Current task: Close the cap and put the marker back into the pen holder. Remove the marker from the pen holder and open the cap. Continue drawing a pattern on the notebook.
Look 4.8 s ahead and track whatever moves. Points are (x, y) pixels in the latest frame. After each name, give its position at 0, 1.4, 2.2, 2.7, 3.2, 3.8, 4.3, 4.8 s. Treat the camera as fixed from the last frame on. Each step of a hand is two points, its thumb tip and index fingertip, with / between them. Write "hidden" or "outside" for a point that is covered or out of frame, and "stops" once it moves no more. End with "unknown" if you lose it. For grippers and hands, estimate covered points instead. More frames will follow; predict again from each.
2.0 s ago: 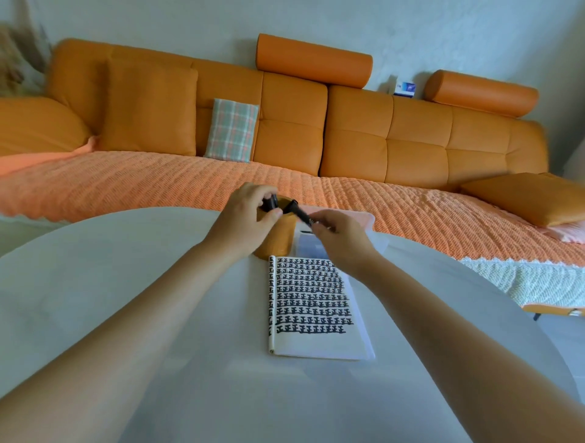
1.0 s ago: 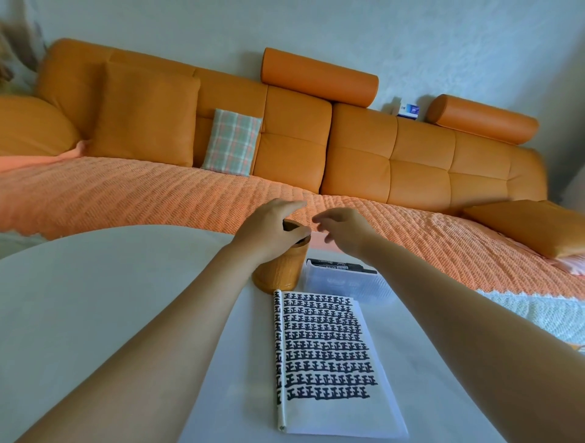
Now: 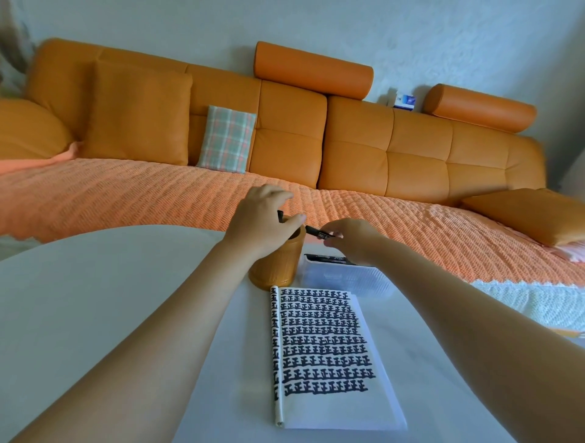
black marker: (323, 235) (371, 333) (374, 364) (374, 357) (392, 338) (407, 351) (424, 367) (421, 375)
black marker cap: (312, 231) (357, 328) (364, 362) (361, 354) (328, 341) (327, 338) stops
left hand: (302, 213)/(293, 192) (354, 340)/(363, 308) (358, 365)/(356, 352) (356, 358)/(350, 347) (336, 343)/(338, 328) (377, 408)/(374, 389) (379, 431)/(383, 419) (378, 431)/(383, 420)
right hand: (324, 238)/(319, 231) (369, 333)/(382, 357) (374, 367)/(399, 388) (373, 357)/(399, 381) (395, 343)/(379, 327) (414, 362)/(392, 324) (385, 372)/(399, 379) (381, 375)/(404, 385)

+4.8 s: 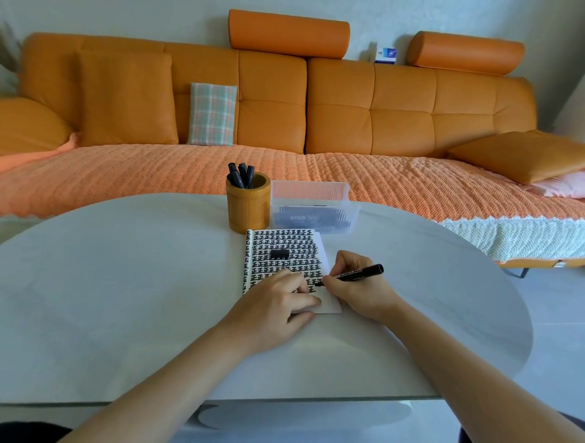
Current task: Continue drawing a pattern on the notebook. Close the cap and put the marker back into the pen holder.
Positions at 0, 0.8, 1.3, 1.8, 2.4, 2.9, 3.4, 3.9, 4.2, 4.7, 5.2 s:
black marker: (353, 275) (353, 278) (353, 279) (355, 261) (331, 241) (325, 249) (318, 251) (309, 247) (291, 246) (280, 188) (254, 165)
black marker cap: (280, 253) (280, 253) (280, 253) (280, 253) (282, 255) (285, 248) (299, 251) (291, 245) (278, 244) (272, 177) (256, 149)
left hand: (313, 309)/(320, 304) (314, 308)/(321, 303) (313, 309)/(321, 303) (319, 307)/(322, 291) (281, 247)/(287, 243) (285, 245)/(286, 243) (296, 251)/(296, 245) (291, 248)/(294, 246) (278, 247)/(282, 243) (243, 181)/(246, 164) (244, 160)/(237, 141)
right hand: (323, 279)/(340, 283) (327, 283)/(340, 285) (324, 284)/(340, 288) (331, 264)/(331, 260) (338, 240)/(332, 240) (329, 250)/(320, 244) (318, 252)/(309, 247) (306, 246)/(309, 252) (289, 244)/(298, 260) (281, 190)/(279, 191) (251, 164)/(254, 164)

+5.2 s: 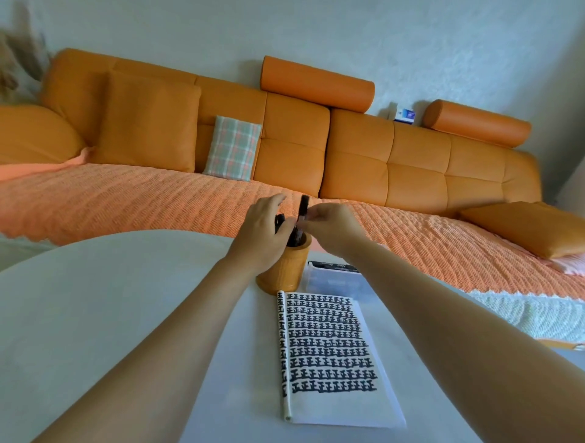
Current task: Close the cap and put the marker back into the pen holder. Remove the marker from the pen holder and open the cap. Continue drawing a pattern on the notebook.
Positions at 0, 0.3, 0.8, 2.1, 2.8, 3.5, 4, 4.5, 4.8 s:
black marker cap: (304, 204) (299, 221) hidden hidden hidden hidden hidden hidden hidden
black marker: hidden hidden (329, 266) (371, 276) (393, 312) (383, 338) (377, 346) (395, 338) (405, 343)
black marker cap: hidden hidden hidden (356, 275) (410, 318) (401, 350) (390, 358) (368, 362) (364, 369)
left hand: (292, 215)/(285, 193) (301, 224)/(300, 212) (305, 222)/(308, 209) (349, 274)/(351, 269) (389, 307)/(399, 284) (367, 336)/(365, 338) (354, 342)/(347, 353) (351, 349)/(353, 339) (359, 353)/(353, 340)
right hand: (298, 219)/(300, 220) (302, 233)/(298, 231) (346, 260)/(328, 263) (376, 283)/(377, 269) (388, 315)/(392, 333) (381, 339)/(377, 339) (370, 346)/(380, 359) (406, 339)/(386, 327) (420, 349)/(395, 341)

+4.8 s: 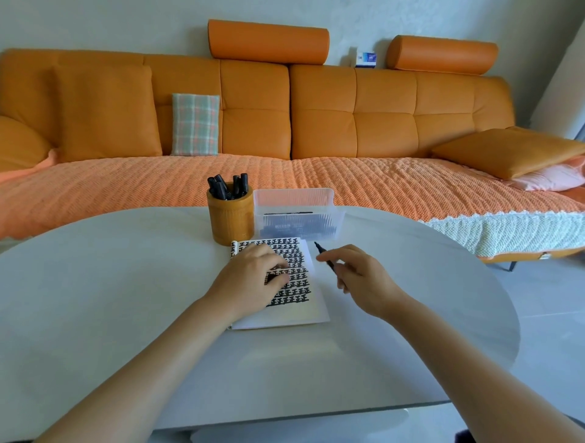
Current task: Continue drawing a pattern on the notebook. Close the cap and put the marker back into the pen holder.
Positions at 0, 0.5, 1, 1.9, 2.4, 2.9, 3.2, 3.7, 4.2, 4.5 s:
black marker: (329, 261) (349, 277) (347, 286) (348, 287) (349, 289) (352, 279) (344, 263) (314, 255) (313, 265) (309, 268)
black marker cap: (273, 278) (278, 286) (278, 286) (278, 286) (278, 286) (278, 286) (278, 286) (277, 282) (278, 266) (284, 268)
left hand: (289, 274)/(288, 267) (310, 321)/(311, 315) (307, 320)/(308, 318) (308, 320)/(312, 315) (307, 321)/(312, 316) (309, 323)/(315, 308) (283, 281)/(283, 270) (280, 278)/(281, 271) (281, 266)/(284, 261) (286, 270)/(288, 265)
right hand: (343, 264)/(320, 261) (331, 280)/(327, 273) (317, 290)/(330, 292) (319, 293)/(335, 294) (319, 296)/(333, 297) (323, 281)/(332, 282) (333, 268)/(316, 256) (319, 259)/(318, 241) (313, 266)/(304, 261) (304, 266)/(298, 261)

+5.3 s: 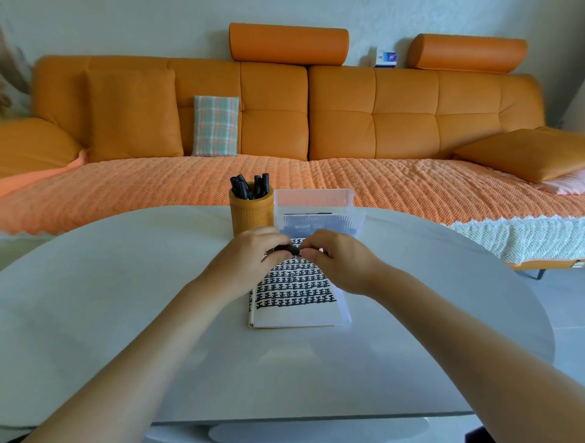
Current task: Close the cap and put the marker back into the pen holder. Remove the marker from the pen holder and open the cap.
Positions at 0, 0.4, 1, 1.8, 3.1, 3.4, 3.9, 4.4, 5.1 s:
black marker: (305, 251) (291, 203) (256, 181) hidden hidden hidden hidden hidden hidden
black marker cap: (286, 249) (277, 178) (254, 167) hidden hidden hidden hidden hidden hidden
black marker: hidden hidden hidden (296, 215) (303, 185) (298, 188) (308, 213) (281, 257) (265, 282)
black marker cap: hidden hidden hidden hidden hidden (279, 192) (283, 211) (265, 256) (248, 283)
left hand: (289, 251)/(293, 245) (243, 180)/(241, 161) (249, 182)/(238, 160) (259, 177)/(261, 170) (267, 178)/(268, 162) (287, 194)/(291, 177) (288, 213)/(285, 214) (263, 260)/(264, 254) (248, 285)/(247, 299)
right hand: (304, 249)/(302, 259) (288, 193)/(285, 195) (254, 183)/(260, 182) (298, 213)/(294, 212) (302, 192)/(301, 186) (315, 190)/(311, 184) (323, 217)/(312, 209) (277, 256)/(281, 263) (265, 284)/(268, 284)

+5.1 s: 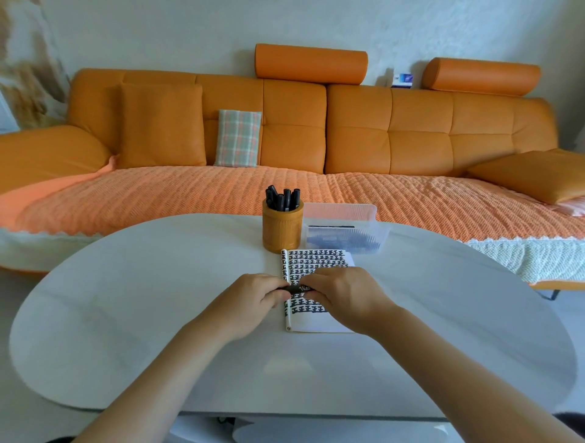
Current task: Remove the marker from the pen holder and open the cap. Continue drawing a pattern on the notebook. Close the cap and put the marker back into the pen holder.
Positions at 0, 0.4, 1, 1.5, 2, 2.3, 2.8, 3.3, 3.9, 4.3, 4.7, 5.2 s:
black marker: (303, 289) (307, 287) (324, 291) (327, 302) (331, 307) (328, 309) (331, 312) (333, 308) (333, 307) (336, 274) (334, 275) (313, 282)
black marker cap: (290, 289) (269, 278) (264, 304) (268, 304) (268, 304) (268, 304) (268, 304) (268, 304) (268, 304) (268, 304) (266, 301) (271, 286)
left hand: (288, 290)/(287, 304) (270, 283)/(271, 280) (272, 307)/(274, 292) (288, 356)/(299, 323) (288, 350)/(297, 322) (288, 349)/(297, 324) (287, 349)/(297, 323) (286, 349)/(297, 328) (287, 349)/(298, 327) (275, 306)/(284, 293) (273, 303)/(270, 297) (274, 288)/(276, 283)
right hand: (304, 290)/(305, 291) (308, 288)/(318, 294) (335, 287)/(307, 276) (305, 304)/(306, 299) (301, 311)/(313, 313) (300, 315)/(312, 316) (301, 318)/(316, 320) (304, 313)/(318, 315) (305, 315)/(318, 316) (318, 277)/(307, 268) (330, 264)/(325, 263) (312, 284)/(306, 275)

